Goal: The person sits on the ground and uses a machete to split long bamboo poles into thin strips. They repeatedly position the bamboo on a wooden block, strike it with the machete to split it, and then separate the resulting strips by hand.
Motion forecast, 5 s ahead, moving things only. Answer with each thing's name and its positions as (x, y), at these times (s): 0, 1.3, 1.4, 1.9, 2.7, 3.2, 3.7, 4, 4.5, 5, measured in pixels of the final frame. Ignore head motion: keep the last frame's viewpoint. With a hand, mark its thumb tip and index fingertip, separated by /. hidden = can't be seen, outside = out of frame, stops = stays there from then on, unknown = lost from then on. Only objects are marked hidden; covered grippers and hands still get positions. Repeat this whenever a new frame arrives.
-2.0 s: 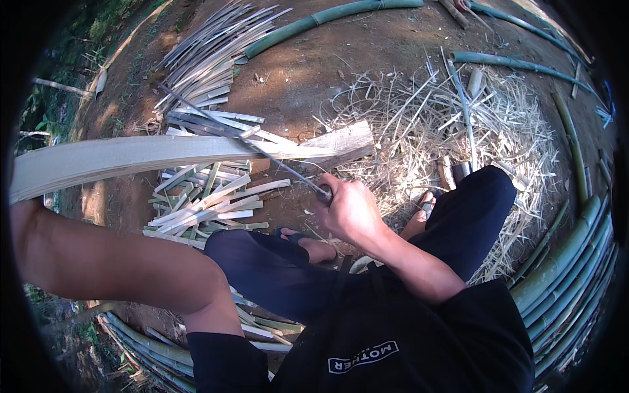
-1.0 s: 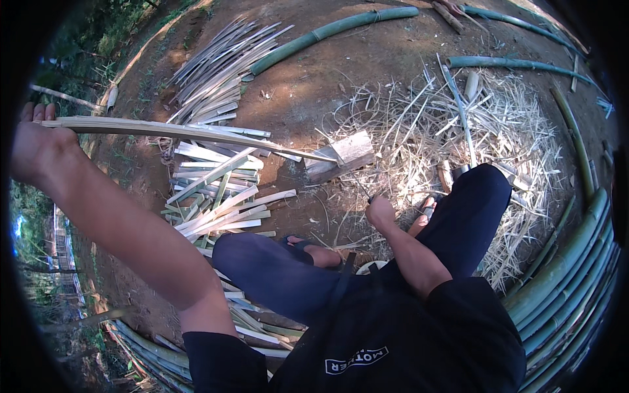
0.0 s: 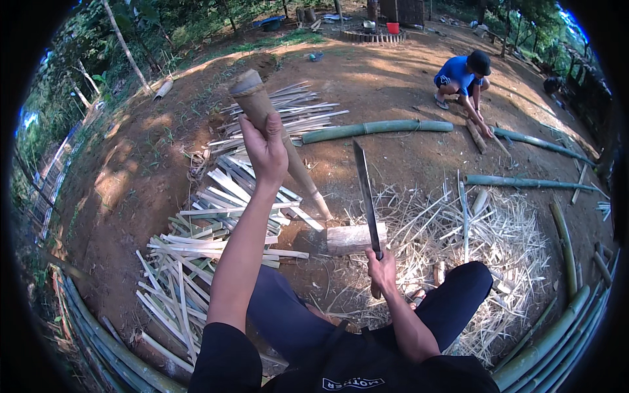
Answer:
machete with wooden handle: (371, 214) (467, 227) (472, 232) (467, 228) (451, 234) (462, 197) (468, 167) (440, 105) (373, 62) (365, 66)
long tan split bamboo piece: (290, 157) (339, 231) (344, 239) (361, 243) (381, 246) (367, 199) (309, 81) (323, 137) (337, 148) (340, 151)
left hand: (272, 115)/(265, 110) (193, 244)/(202, 243) (200, 244)/(208, 242) (208, 212)/(196, 225) (352, 241)/(350, 229) (368, 208)/(359, 202) (298, 62)/(298, 80) (320, 130)/(321, 139) (337, 154)/(339, 156) (341, 157)/(340, 163)
right hand: (367, 251)/(371, 260) (449, 218)/(444, 224) (456, 223)/(451, 228) (442, 226)/(440, 233) (424, 237)/(424, 245) (425, 220)/(425, 233) (446, 223)/(428, 238) (435, 174)/(430, 188) (382, 106)/(397, 119) (375, 101)/(395, 122)

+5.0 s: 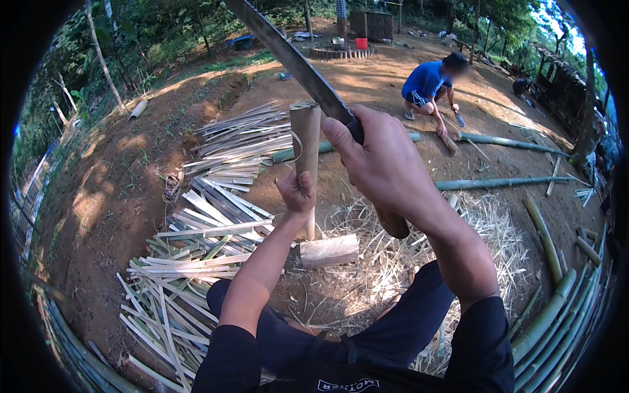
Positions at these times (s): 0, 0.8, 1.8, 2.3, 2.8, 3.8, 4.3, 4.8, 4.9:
machete with wooden handle: (319, 90) (323, 93) (320, 92) (320, 102) (316, 108) (334, 123) (331, 114) (327, 93) (312, 95)
long tan split bamboo piece: (307, 167) (306, 158) (300, 171) (296, 178) (293, 177) (310, 180) (310, 169) (308, 156) (294, 158)
left hand: (307, 173)/(307, 178) (307, 169)/(307, 174) (238, 133)/(224, 106) (362, 1)/outside (349, 9)/outside (326, 38)/outside (303, 42)/(274, 61) (280, 39)/(268, 55) (261, 49)/(251, 58)
right hand: (327, 121)/(348, 138) (333, 120)/(354, 136) (329, 125)/(350, 144) (328, 135)/(356, 160) (331, 142)/(355, 161) (346, 155)/(369, 169) (335, 147)/(360, 163) (342, 114)/(358, 116) (328, 125)/(349, 133)

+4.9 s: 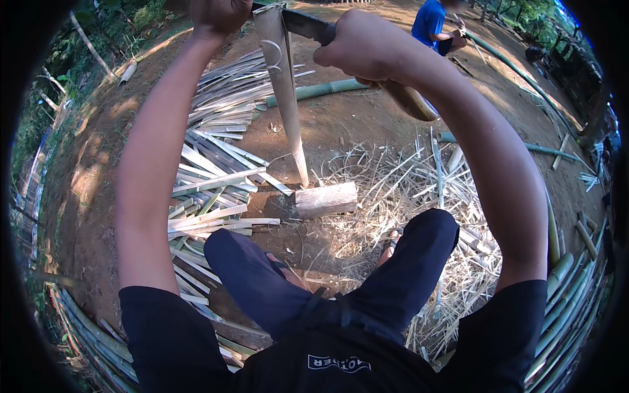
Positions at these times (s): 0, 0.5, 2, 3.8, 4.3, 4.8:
machete with wooden handle: (308, 27) (308, 70) (313, 125) (319, 149) (331, 159) (333, 151)
long tan split bamboo piece: (286, 98) (289, 95) (289, 102) hidden (301, 96) (304, 99)
left hand: outside (261, 32)/(257, 42) outside unknown
right hand: (326, 59)/(353, 70) (336, 90)/(341, 92) (307, 143)/(314, 154) (320, 174)/(333, 181) (329, 191)/(339, 189) (325, 204)/(329, 200)

